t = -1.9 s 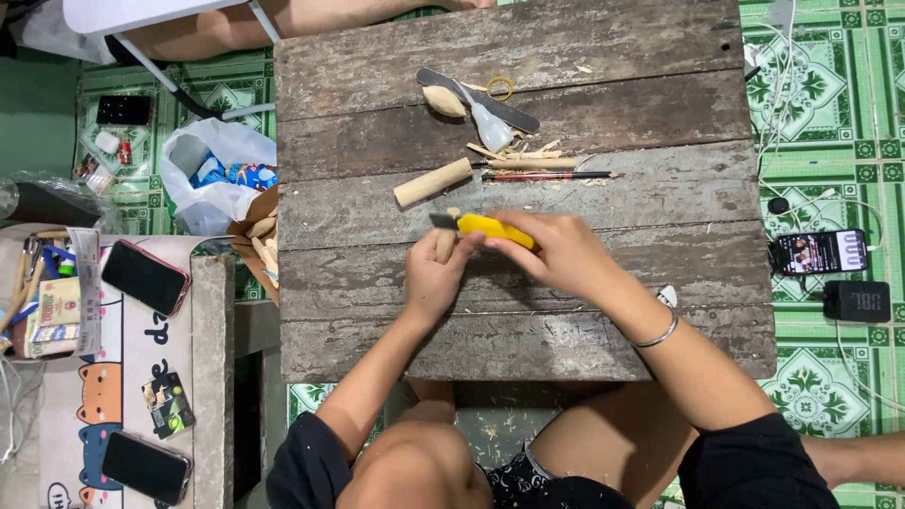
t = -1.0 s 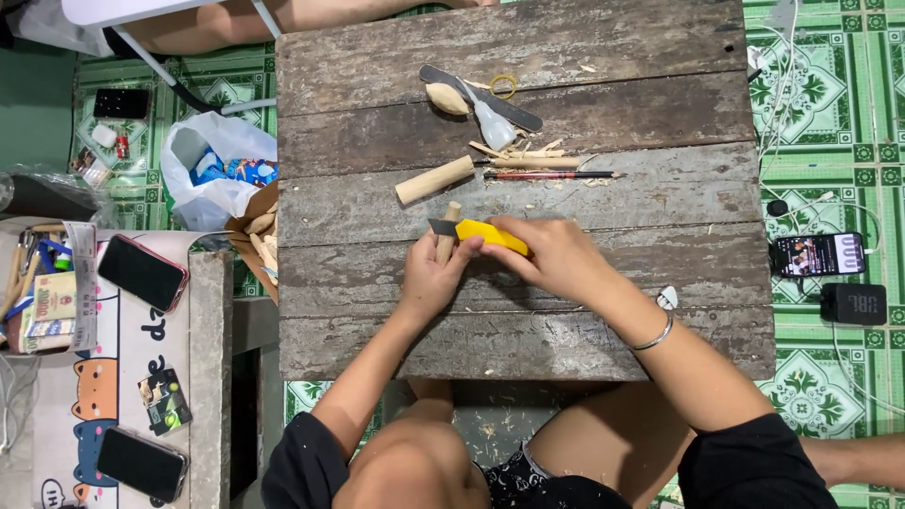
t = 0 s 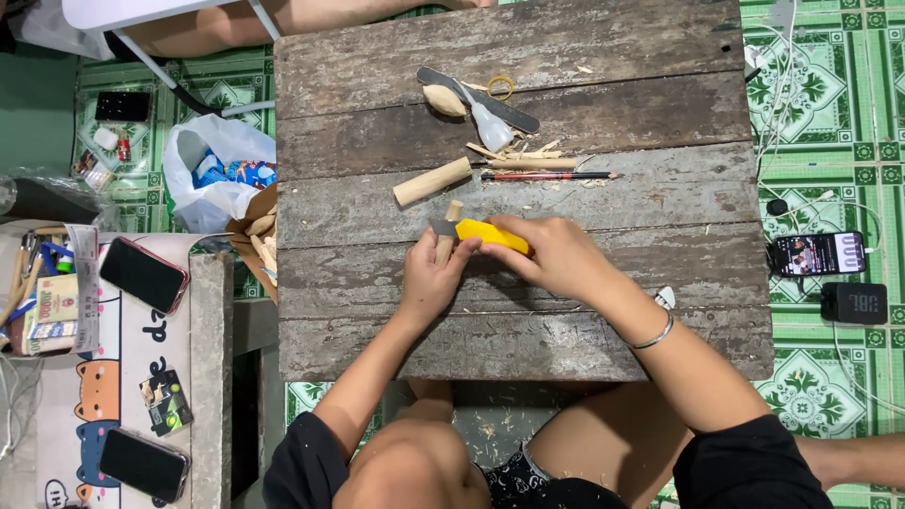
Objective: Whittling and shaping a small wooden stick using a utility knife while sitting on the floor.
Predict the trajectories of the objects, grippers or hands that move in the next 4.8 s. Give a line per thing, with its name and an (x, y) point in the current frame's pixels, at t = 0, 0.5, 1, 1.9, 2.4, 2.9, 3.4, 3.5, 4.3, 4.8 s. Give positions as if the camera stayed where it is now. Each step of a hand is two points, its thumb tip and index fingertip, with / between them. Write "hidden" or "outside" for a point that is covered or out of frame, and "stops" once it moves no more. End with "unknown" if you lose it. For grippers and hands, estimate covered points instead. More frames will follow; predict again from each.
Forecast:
yellow utility knife: (482, 235) (485, 245) (485, 245) (482, 242) (481, 240) (478, 236) (512, 208) (511, 204) (526, 234) (573, 241)
whittled wooden stick: (445, 236) (443, 228) (442, 231) (441, 231) (439, 237) (443, 240) (453, 233) (450, 237) (339, 270) (301, 270)
low weathered wooden table: (519, 195) (519, 195) (519, 195) (519, 195) (519, 195) (519, 195) (519, 195) (519, 195) (519, 195) (533, 213)
left hand: (477, 239)/(459, 247) (485, 246)/(460, 238) (489, 244)/(461, 244) (482, 241)/(460, 245) (480, 244)/(455, 255) (484, 236)/(455, 262) (468, 229)/(467, 240) (464, 232)/(464, 241) (354, 280)/(351, 272) (317, 273)/(304, 287)
right hand: (498, 251)/(491, 227) (496, 260)/(493, 235) (497, 257)/(491, 233) (490, 259)/(487, 230) (489, 257)/(488, 228) (484, 254)/(481, 223) (509, 224)/(515, 189) (514, 221)/(520, 187) (522, 244)/(536, 220) (748, 231)/(784, 207)

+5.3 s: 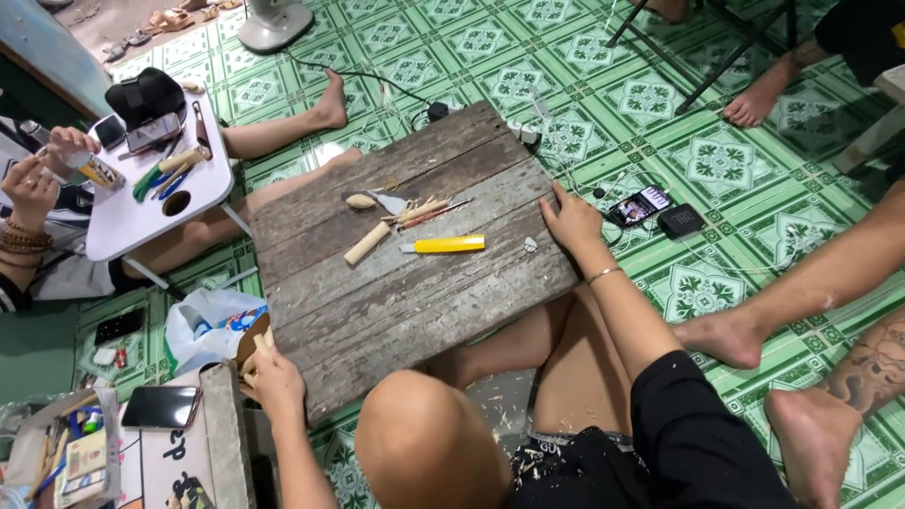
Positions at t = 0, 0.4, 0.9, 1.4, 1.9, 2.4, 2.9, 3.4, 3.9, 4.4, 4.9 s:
yellow utility knife: (445, 245) (445, 245) (435, 259) (446, 178) (437, 193) (421, 197) (411, 202) (403, 205) (413, 219) (409, 212) (418, 218)
whittled wooden stick: (263, 349) (259, 342) (376, 209) (407, 208) (391, 201) (384, 210) (377, 221) (374, 234) (375, 234) (370, 229) (383, 232)
low weathered wooden table: (421, 247) (420, 252) (427, 265) stops
left hand: (275, 350)/(259, 340) (270, 349)/(262, 357) (388, 216)/(391, 190) (423, 220)/(428, 199) (425, 210)/(415, 172) (414, 213)/(406, 209) (404, 218)/(399, 220) (397, 221)/(399, 228) (408, 237)/(391, 240) (398, 225)/(387, 229) (411, 235)/(404, 231)
right hand: (542, 200)/(557, 182) (539, 207)/(552, 182) (448, 268)/(447, 251) (461, 201)/(453, 171) (445, 198)/(437, 175) (431, 202)/(423, 177) (416, 209)/(413, 185) (410, 212)/(402, 181) (425, 222)/(409, 200) (418, 217)/(408, 194) (426, 220)/(416, 203)

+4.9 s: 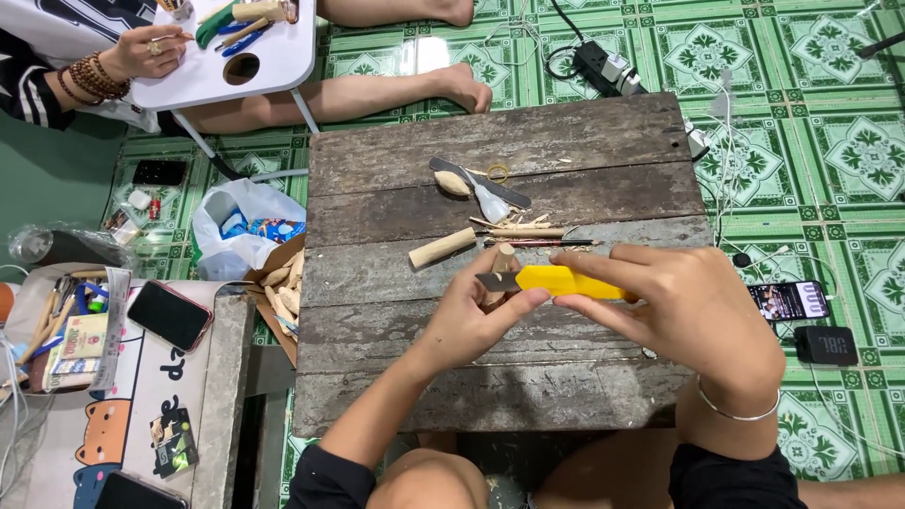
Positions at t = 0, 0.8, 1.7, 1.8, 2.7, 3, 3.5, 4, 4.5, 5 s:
yellow utility knife: (560, 283) (569, 280) (593, 232) (600, 230) (571, 261) (551, 275) (544, 277) (529, 265) (593, 212) (594, 219)
whittled wooden stick: (499, 274) (495, 272) (492, 258) (490, 257) (475, 258) (485, 272) (479, 273) (464, 272) (464, 266) (469, 256)
left hand: (538, 298)/(527, 281) (531, 297)/(521, 274) (503, 264)/(522, 244) (503, 268)/(518, 234) (498, 283)/(509, 230) (517, 293)/(526, 258) (515, 292)/(514, 276) (502, 273)/(493, 285) (457, 248)/(477, 239) (463, 240)/(489, 219)
right hand: (570, 292)/(565, 259) (579, 291)/(574, 256) (592, 248)/(601, 199) (598, 249)/(613, 199) (577, 271)/(582, 230) (561, 285)/(562, 245) (552, 286)/(557, 251) (537, 275)/(541, 236) (585, 227)/(607, 173) (600, 236)/(614, 199)

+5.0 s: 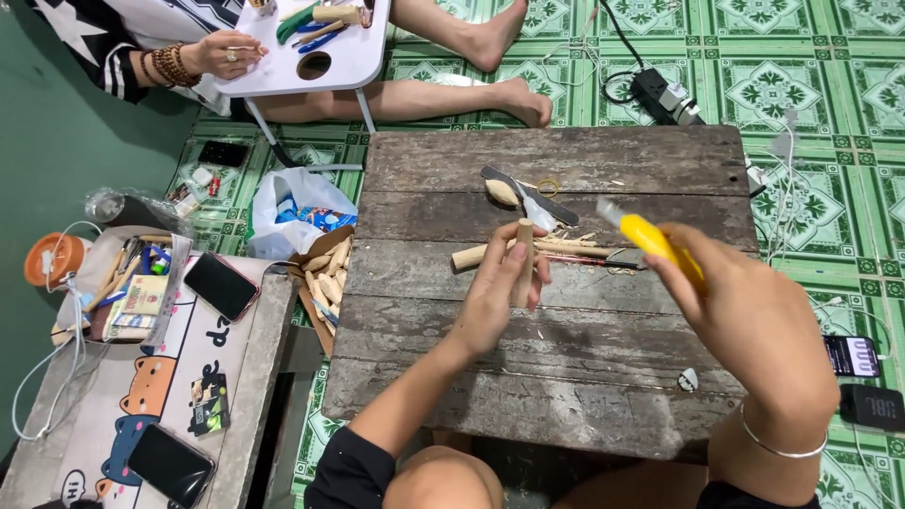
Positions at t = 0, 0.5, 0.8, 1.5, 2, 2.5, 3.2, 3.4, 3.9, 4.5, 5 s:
yellow utility knife: (652, 242) (640, 283) (621, 325) (619, 308) (620, 302) (625, 291) (629, 296) (627, 299) (632, 312) (628, 305) (631, 322)
whittled wooden stick: (522, 263) (527, 286) (519, 305) (552, 300) (548, 293) (554, 285) (557, 300) (552, 295) (547, 289) (539, 297) (538, 302)
left hand: (519, 247)/(545, 230) (565, 319)/(562, 253) (567, 348)/(557, 303) (592, 325)/(587, 308) (586, 310)/(559, 315) (593, 302)/(578, 296) (584, 302)/(550, 316) (575, 302)/(562, 312) (575, 309)/(569, 296) (561, 297)/(549, 316) (570, 319)/(562, 332)
right hand: (657, 259)/(675, 225) (638, 303)/(660, 260) (630, 343)/(639, 295) (625, 318)/(623, 277) (626, 317)/(624, 267) (626, 314)/(638, 259) (634, 321)/(645, 281) (641, 331)/(640, 292) (642, 339)/(647, 308) (643, 328)/(632, 288) (638, 344)/(638, 316)

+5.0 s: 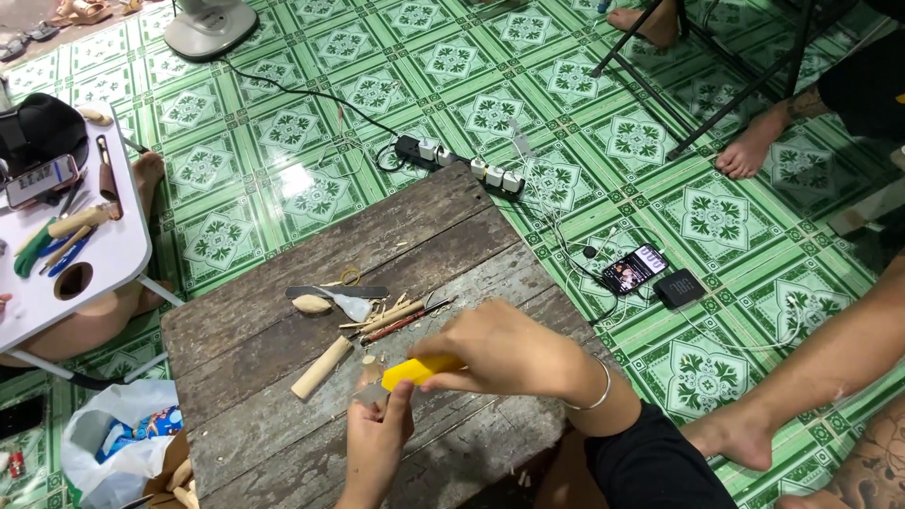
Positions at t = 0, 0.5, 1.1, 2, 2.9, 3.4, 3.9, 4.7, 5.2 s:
yellow utility knife: (416, 370) (383, 361) (404, 368) (386, 354) (388, 354) (405, 323) (387, 365) (397, 367) (400, 372)
whittled wooden stick: (371, 385) (359, 389) (372, 389) (358, 382) (350, 373) (337, 379) (341, 376) (344, 373) (349, 378)
left hand: (403, 383)/(408, 395) (367, 369)/(384, 386) (394, 375)/(400, 410) (385, 354)/(371, 383) (381, 364)/(379, 374) (335, 372)/(344, 336) (383, 385)/(367, 415) (391, 385)/(375, 364) (396, 389)/(383, 387)
right hand: (427, 386)/(423, 360) (403, 375)/(404, 351) (419, 381)/(414, 360) (401, 369)/(398, 341) (398, 369)/(382, 325) (413, 337)/(406, 293) (401, 378)/(393, 342) (409, 379)/(401, 345) (416, 388)/(404, 352)

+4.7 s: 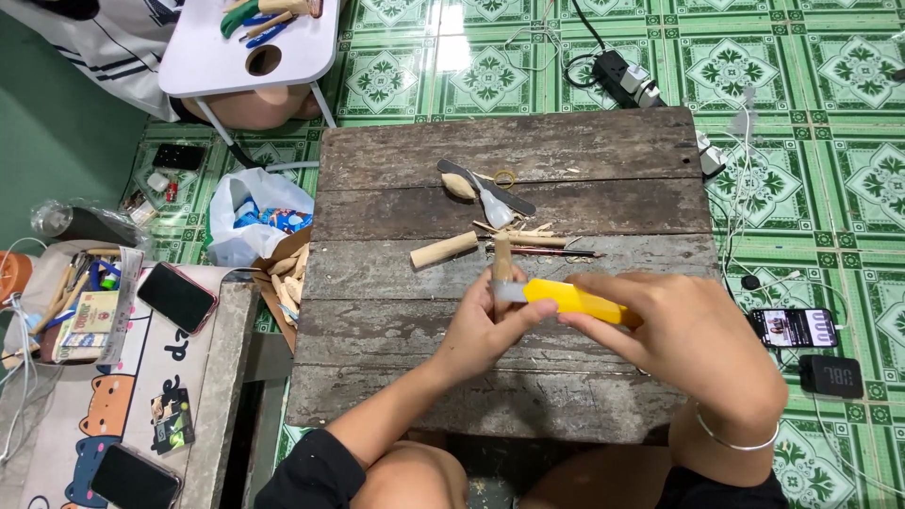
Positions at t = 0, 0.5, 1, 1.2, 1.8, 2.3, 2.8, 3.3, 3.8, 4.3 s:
whittled wooden stick: (502, 274) (508, 281) (507, 282) (507, 281) (493, 271) (515, 291) (512, 287) (515, 290) (511, 288) (499, 288)
left hand: (544, 310)/(532, 282) (550, 318)/(535, 307) (548, 329)/(531, 307) (544, 315)/(533, 315) (516, 283)/(519, 264) (528, 296)/(539, 246) (546, 326)/(539, 304) (548, 326)/(536, 313) (544, 322)/(534, 310) (532, 302)/(525, 300)

